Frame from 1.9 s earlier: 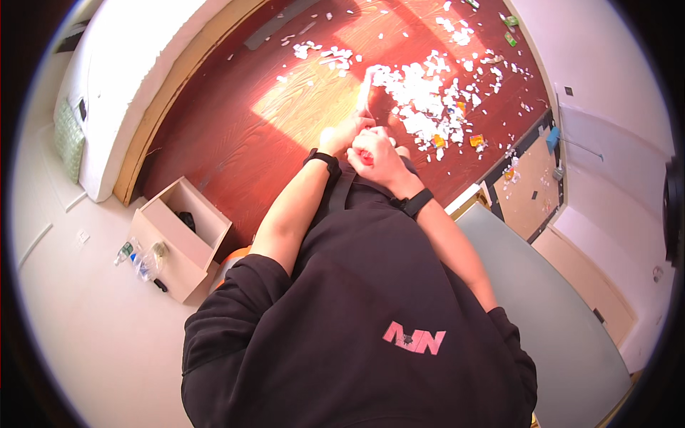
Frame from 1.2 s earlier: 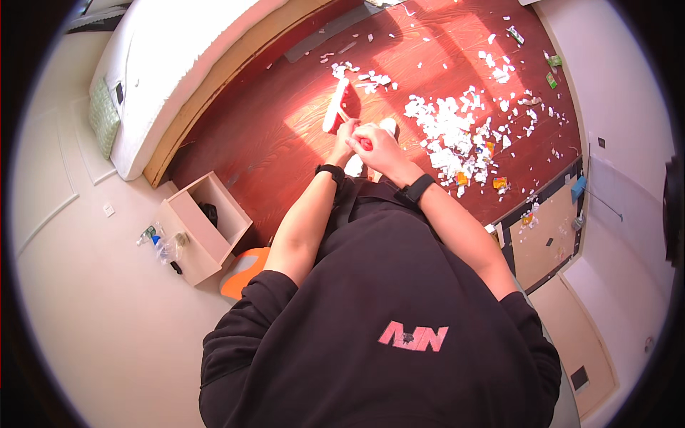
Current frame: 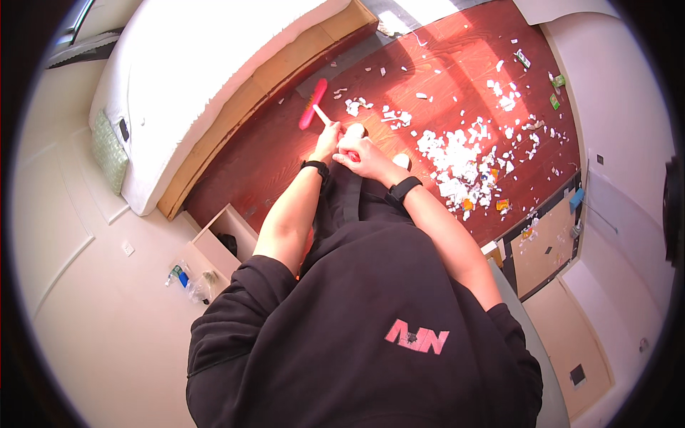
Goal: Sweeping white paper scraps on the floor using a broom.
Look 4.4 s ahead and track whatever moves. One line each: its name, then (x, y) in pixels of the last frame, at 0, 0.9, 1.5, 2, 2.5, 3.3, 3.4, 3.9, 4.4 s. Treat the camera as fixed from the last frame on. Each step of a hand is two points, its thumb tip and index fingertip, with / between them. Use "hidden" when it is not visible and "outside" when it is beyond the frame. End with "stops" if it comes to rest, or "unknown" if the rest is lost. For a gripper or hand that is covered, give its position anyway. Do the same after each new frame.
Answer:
red and pink broom: (320, 112) (320, 89) (363, 97) (360, 83) (387, 72) (496, 66) (484, 42) outside (491, 35)
left hand: (343, 128)/(342, 130) (357, 117)/(351, 116) (384, 124)/(385, 120) (389, 118)/(383, 110) (413, 128)/(418, 112) (481, 104)/(485, 97) (473, 79)/(472, 74) (426, 15)/(425, 16) (468, 66)/(471, 64)
right hand: (337, 157)/(348, 156) (334, 133)/(341, 136) (359, 124)/(368, 130) (372, 129)/(379, 135) (413, 116)/(419, 121) (495, 96)/(500, 112) (487, 78)/(493, 91) outside/(454, 10) (480, 25)/(486, 33)

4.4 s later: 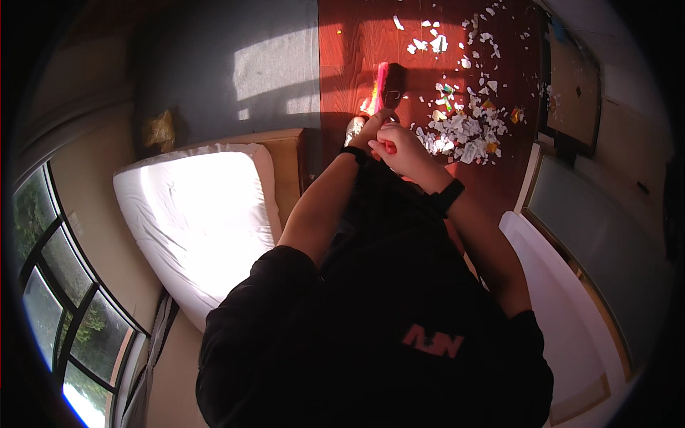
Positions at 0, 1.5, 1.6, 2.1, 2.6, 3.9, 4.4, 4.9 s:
red and pink broom: (379, 96) (396, 199) (405, 203) (429, 250) (373, 294) (510, 195) (487, 248) (472, 254)
pile of white paper scraps: (460, 128) (460, 128) (460, 128) (460, 128) (460, 128) (478, 134) (486, 144) (486, 144)
left hand: (394, 132)/(393, 124) (377, 212)/(380, 213) (376, 216)/(380, 214) (391, 251)/(395, 246) (368, 264)/(373, 263) (474, 227)/(481, 224) (476, 266)/(478, 259) (468, 255)/(466, 251)
right hand: (371, 148)/(382, 148) (374, 252)/(378, 252) (361, 253)/(364, 252) (369, 266)/(371, 263) (388, 268)/(385, 264) (481, 200)/(483, 196) (468, 242)/(471, 240) (465, 232)/(464, 232)

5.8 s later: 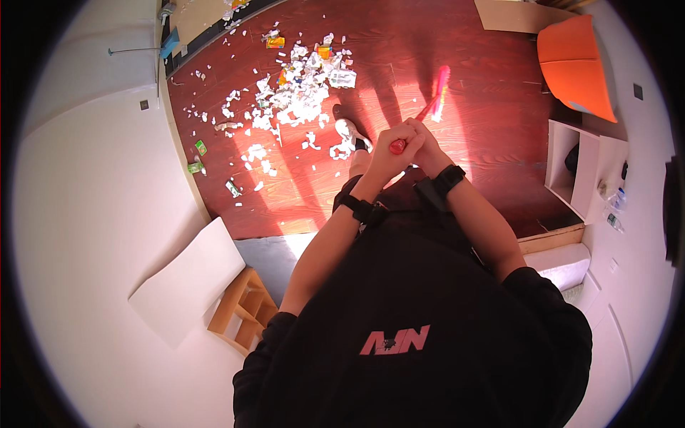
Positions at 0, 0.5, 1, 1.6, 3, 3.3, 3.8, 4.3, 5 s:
red and pink broom: (430, 104) (296, 87) (262, 66) (305, 37) (226, 26) outside outside (205, 46) outside
pile of white paper scraps: (300, 94) (276, 88) (267, 97) (267, 97) (269, 94) (266, 95) (266, 95) (270, 94) (279, 102)
yellow and pink carton: (324, 51) (324, 51) (324, 51) (324, 51) (266, 77) (265, 77) (265, 77) (263, 81) (251, 105)
orange snack packet: (275, 42) (275, 42) (275, 42) (275, 42) (275, 42) (275, 42) (275, 42) (253, 58) (246, 70)
orange and silver wrapper: (283, 79) (283, 79) (283, 79) (283, 79) (283, 79) (283, 79) (283, 79) (238, 72) (228, 78)
left hand: (421, 139)/(411, 145) (314, 116)/(312, 117) (321, 84)/(313, 88) (311, 56)/(310, 63) (299, 6)/(290, 12) outside/(287, 0) outside/(271, 4) (230, 17)/(230, 20) outside
right hand: (406, 119)/(404, 127) (310, 109)/(309, 114) (308, 76)/(307, 82) (309, 71)/(309, 72) (269, 31)/(272, 33) (291, 4)/(292, 9) (278, 12)/(284, 14) (229, 39)/(230, 40) (308, 6)/(311, 7)

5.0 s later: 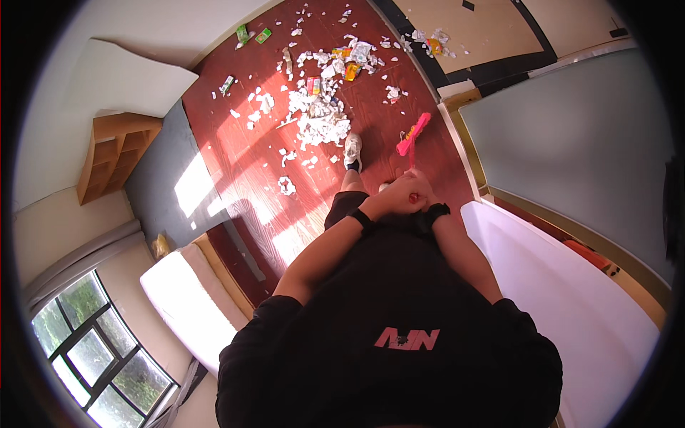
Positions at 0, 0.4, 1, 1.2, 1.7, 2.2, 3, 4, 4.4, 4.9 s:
red and pink broom: (412, 147) (353, 179) (275, 266) (272, 280) (263, 256) (261, 146) (217, 218) (205, 191) (223, 150) (223, 103)
left hand: (423, 204)/(420, 203) (392, 230)/(389, 225) (308, 268)/(304, 260) (302, 268)/(300, 264) (295, 236)/(288, 235) (285, 165)/(286, 159) (238, 230)/(239, 223) (228, 204)/(226, 200) (238, 178)/(238, 171) (230, 142)/(231, 137)
right hand: (402, 176)/(401, 178) (371, 204)/(366, 202) (292, 273)/(302, 271) (297, 294)/(286, 287) (269, 254)/(273, 252) (253, 176)/(259, 173) (213, 239)/(223, 236) (194, 220)/(198, 220) (205, 179)/(210, 178) (189, 149)/(191, 146)

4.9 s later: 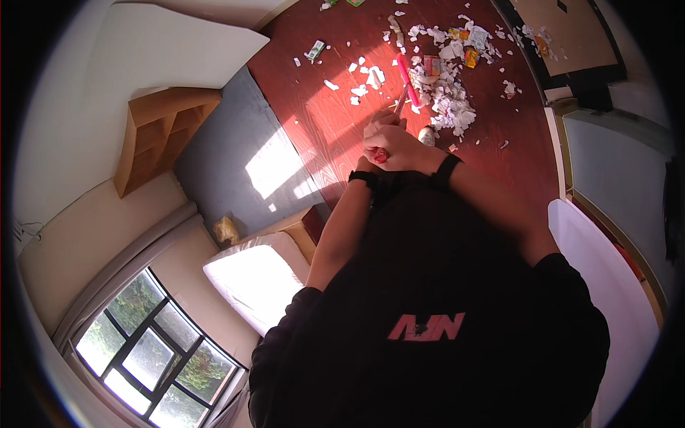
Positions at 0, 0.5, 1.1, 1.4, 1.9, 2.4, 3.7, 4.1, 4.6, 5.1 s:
red and pink broom: (404, 96) (262, 131) (291, 99) (344, 81) (295, 97) (393, 72) (264, 53) (295, 32) (267, 36) (259, 49)
pile of white paper scraps: (445, 94) (428, 90) (428, 90) (411, 87) (348, 73) (428, 75) (443, 81) stops
white and green drink carton: (316, 50) (316, 50) (316, 50) (316, 50) (316, 50) (316, 50) (316, 50) (365, 33) (421, 48) (421, 48)
left hand: (400, 143)/(397, 135) (298, 135)/(293, 131) (327, 124)/(328, 117) (329, 122)/(331, 115) (339, 118)/(337, 113) (413, 108)/(413, 102) (306, 69)/(302, 62) (323, 61)/(326, 56) (291, 57)/(291, 56) (305, 53)/(298, 51)
right hand: (369, 157)/(375, 154) (276, 154)/(281, 148) (290, 140)/(296, 134) (300, 138)/(301, 132) (299, 117)/(307, 119) (374, 106)/(382, 108) (260, 61)/(264, 59) (269, 60)/(272, 56) (234, 78)/(242, 74) (265, 41)/(271, 46)

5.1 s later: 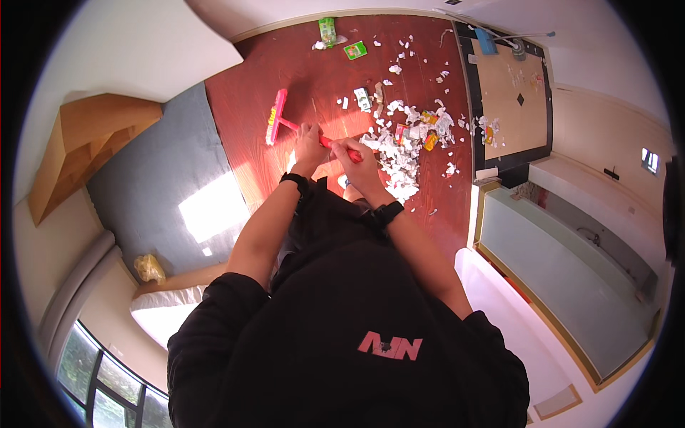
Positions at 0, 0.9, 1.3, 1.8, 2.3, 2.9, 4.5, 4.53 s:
red and pink broom: (289, 125) (464, 124) (402, 18) (381, 14) (461, 58) outside (496, 34) (498, 37)
pile of white paper scraps: (398, 153) (398, 153) (398, 153) (398, 153) (411, 152) stops
white and green drink carton: (363, 100) (363, 100) (363, 100) (363, 100) (414, 110) stops
flat green box: (355, 50) (355, 50) (355, 50) (358, 50) (425, 83) (438, 89) stops
light green drink carton: (327, 30) (327, 30) (327, 30) (350, 36) (438, 81) (450, 95) stops
left hand: (331, 143)/(321, 135) (436, 134)/(431, 131) (381, 53)/(376, 50) (369, 55)/(366, 55) (413, 59)/(413, 58) (406, 26)/(410, 21) (479, 27)/(475, 25) (481, 29)/(477, 26)
right hand: (332, 149)/(333, 153) (434, 142)/(439, 143) (396, 48)/(403, 57) (381, 35)/(387, 43) (406, 25)/(409, 29) (428, 2)/(428, 11) (481, 2)/(480, 6) (481, 2)/(480, 7)

